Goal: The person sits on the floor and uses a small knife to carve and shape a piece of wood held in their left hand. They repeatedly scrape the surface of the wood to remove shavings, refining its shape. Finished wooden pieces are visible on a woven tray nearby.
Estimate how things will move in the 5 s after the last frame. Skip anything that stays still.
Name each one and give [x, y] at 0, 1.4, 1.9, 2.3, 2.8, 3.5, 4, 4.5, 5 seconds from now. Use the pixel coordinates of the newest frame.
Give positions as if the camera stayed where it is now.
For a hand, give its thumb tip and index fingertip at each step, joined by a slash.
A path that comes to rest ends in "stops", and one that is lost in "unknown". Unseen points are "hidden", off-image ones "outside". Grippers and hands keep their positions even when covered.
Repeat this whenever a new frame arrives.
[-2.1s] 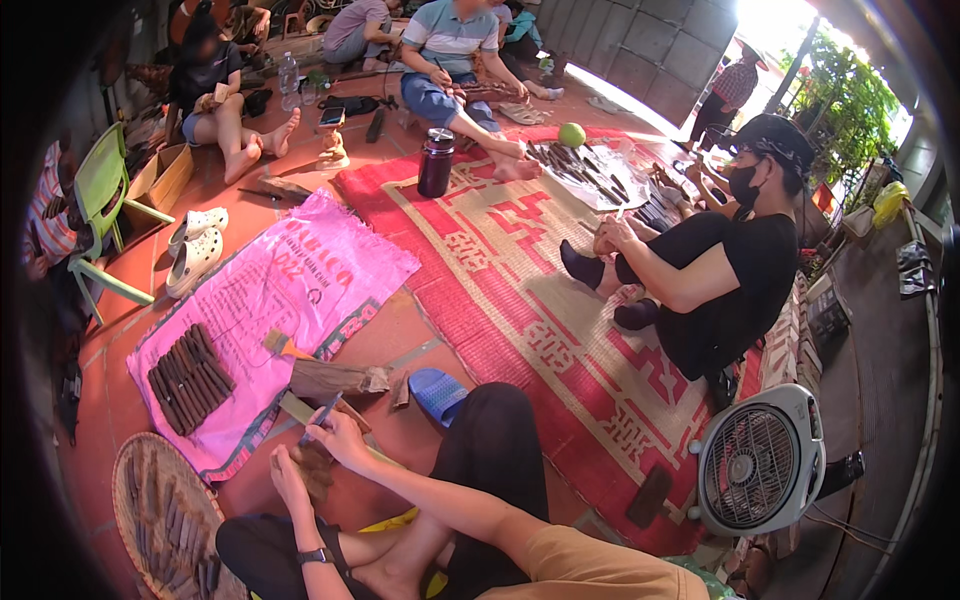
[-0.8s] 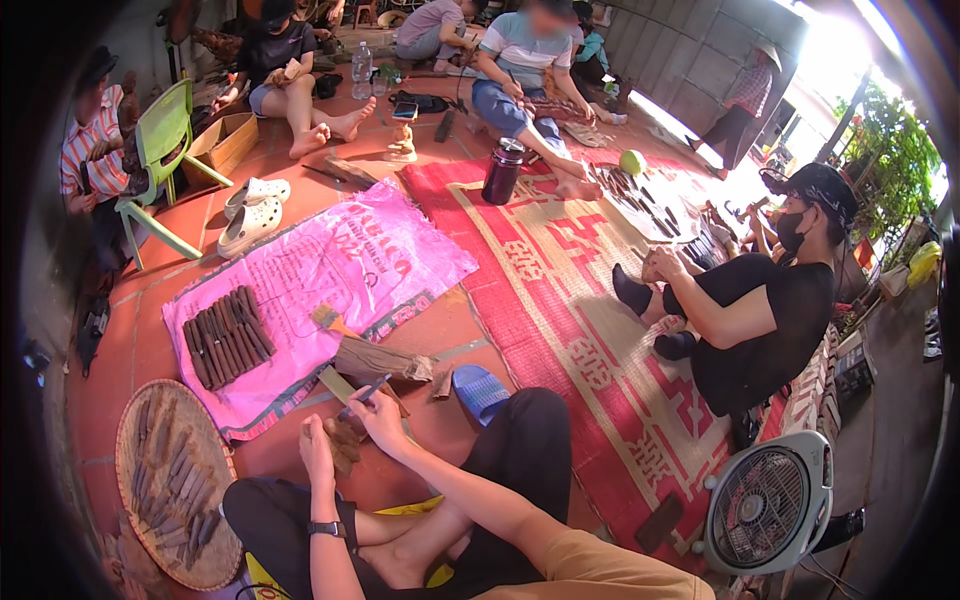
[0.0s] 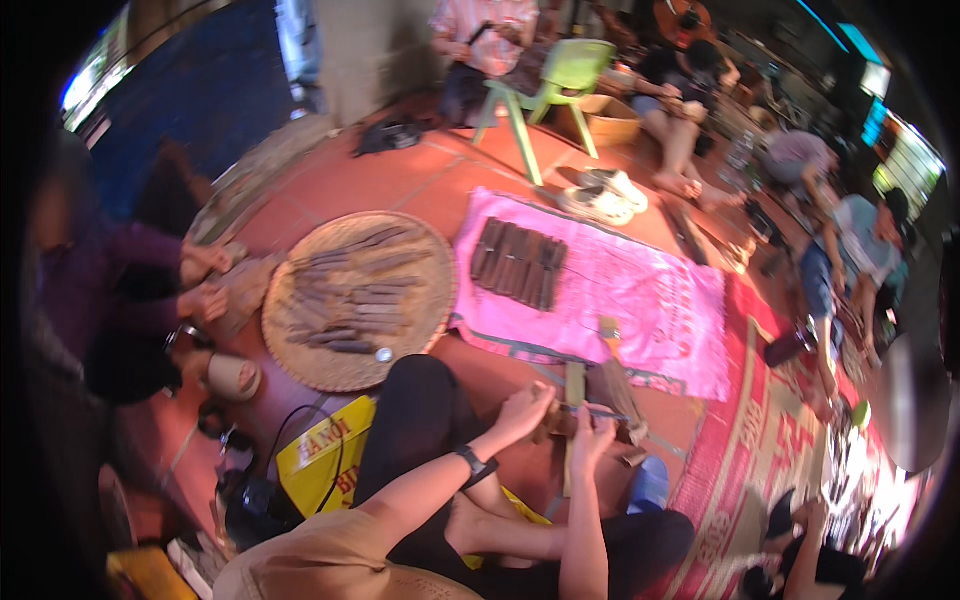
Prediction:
thin metal carving knife: [598, 414] [611, 418] [609, 416] [597, 417] [602, 423] [588, 419] [578, 418] [584, 421] [586, 423]
left hand: [554, 387]/[547, 393] [563, 395]/[548, 389] [561, 404]/[546, 380] [561, 408]/[553, 389] [551, 398]/[545, 398] [533, 371]/[539, 378] [537, 377]/[537, 381] stops
right hand: [583, 408]/[587, 405] [601, 406]/[597, 398] [602, 403]/[593, 397] [582, 406]/[580, 403] [586, 406]/[585, 403] [573, 404]/[571, 403] [563, 405]/[562, 406] stops

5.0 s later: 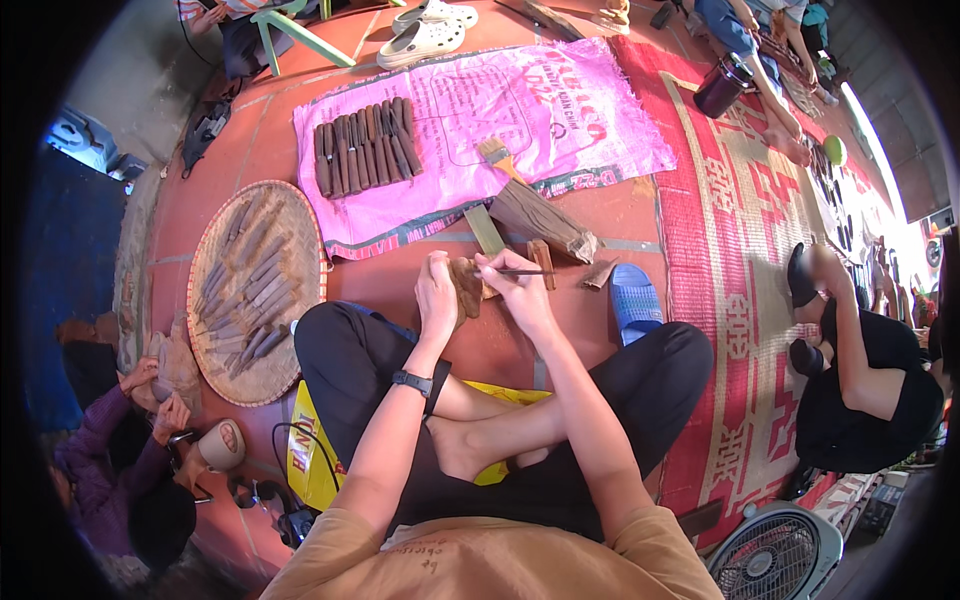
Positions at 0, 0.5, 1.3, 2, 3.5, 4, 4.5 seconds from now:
thin metal carving knife: [514, 271] [527, 291] [519, 292] [521, 289] [511, 287] [506, 295] [525, 292]
left hand: [435, 256]/[445, 257] [440, 250]/[452, 253] [442, 252]/[452, 255] [461, 265]/[444, 246] [433, 256]/[441, 253] [432, 249]/[430, 243] [417, 268]/[388, 246]
right hand: [486, 270]/[485, 274] [502, 277]/[503, 276] [492, 281]/[500, 286] [505, 272]/[500, 270] [499, 268]/[490, 262] [480, 279]/[487, 271] [499, 278]/[499, 270]

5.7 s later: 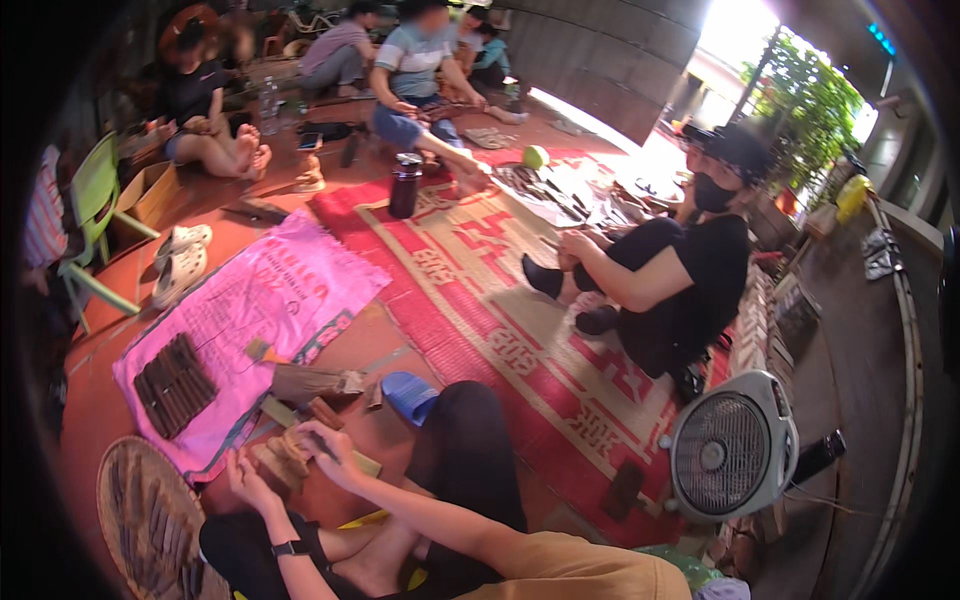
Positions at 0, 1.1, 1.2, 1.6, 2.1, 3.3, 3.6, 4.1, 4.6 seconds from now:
left hand: [239, 459]/[230, 449] [273, 440]/[262, 438] [277, 441]/[267, 440] [282, 444]/[267, 439] [279, 443]/[265, 439] [283, 445]/[263, 438] [288, 448]/[265, 435] [255, 441]/[266, 434] [257, 440]/[270, 443]

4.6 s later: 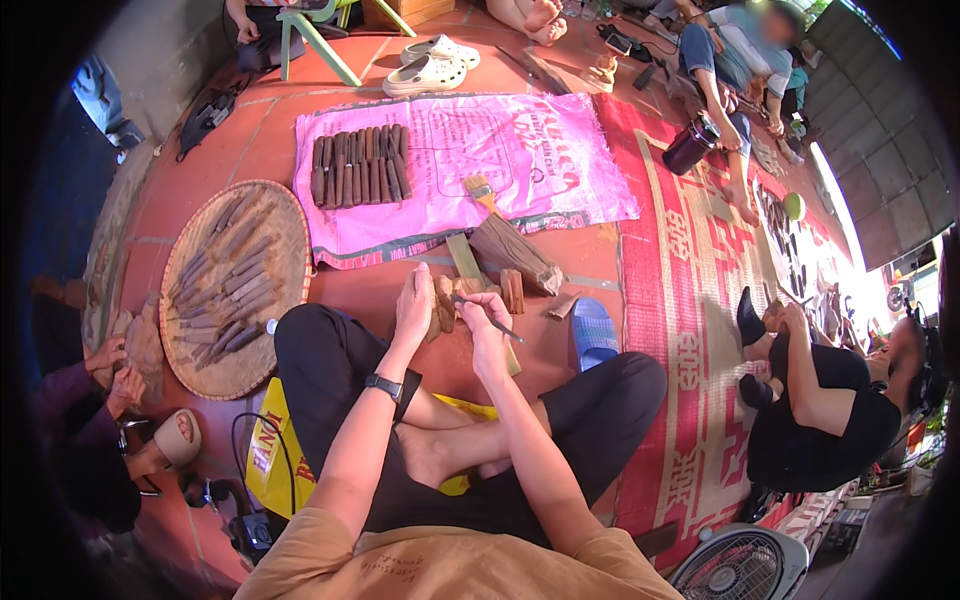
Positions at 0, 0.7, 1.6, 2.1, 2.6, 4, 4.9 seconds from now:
small carved wooden figurine: [449, 300] [441, 298] [458, 294] [471, 291] stops
thin metal carving knife: [489, 318] [465, 325] [478, 325] [495, 317] [484, 316] [485, 321] [490, 321]
left hand: [420, 265]/[427, 274] [416, 266]/[422, 270] [437, 278]/[433, 273] [441, 270]/[443, 274] [443, 263]/[443, 271] [435, 269]/[435, 280] [435, 269]/[434, 278]
right hand: [468, 302]/[469, 299] [446, 306]/[451, 301] [457, 305]/[457, 308] stops

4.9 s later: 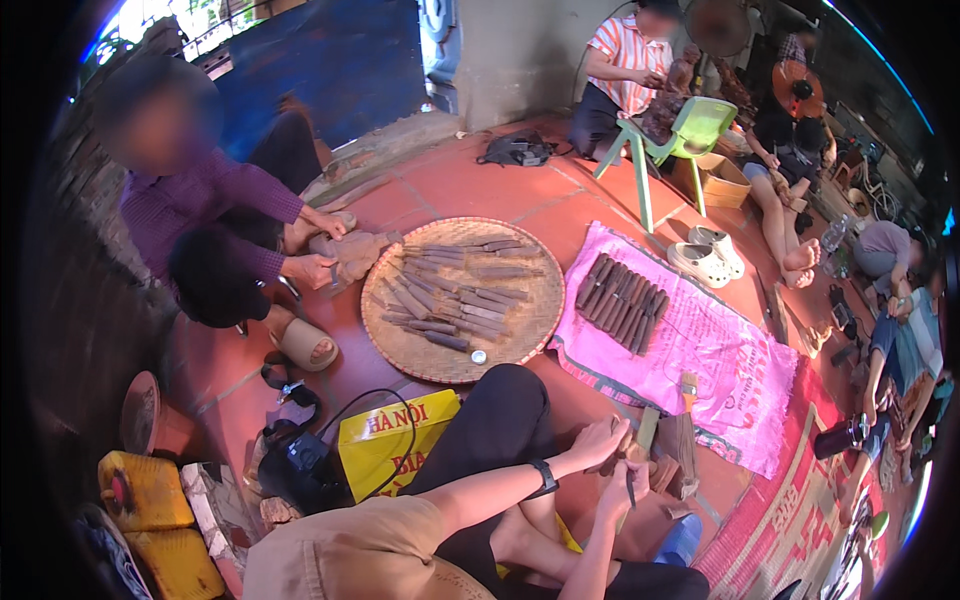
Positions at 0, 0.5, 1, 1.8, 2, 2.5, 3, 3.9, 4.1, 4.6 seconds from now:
small carved wooden figurine: [629, 454] [625, 454] [626, 452] [611, 449] stops
thin metal carving knife: [630, 486] [630, 482] [626, 485] [614, 478] [613, 477] [617, 479] stops

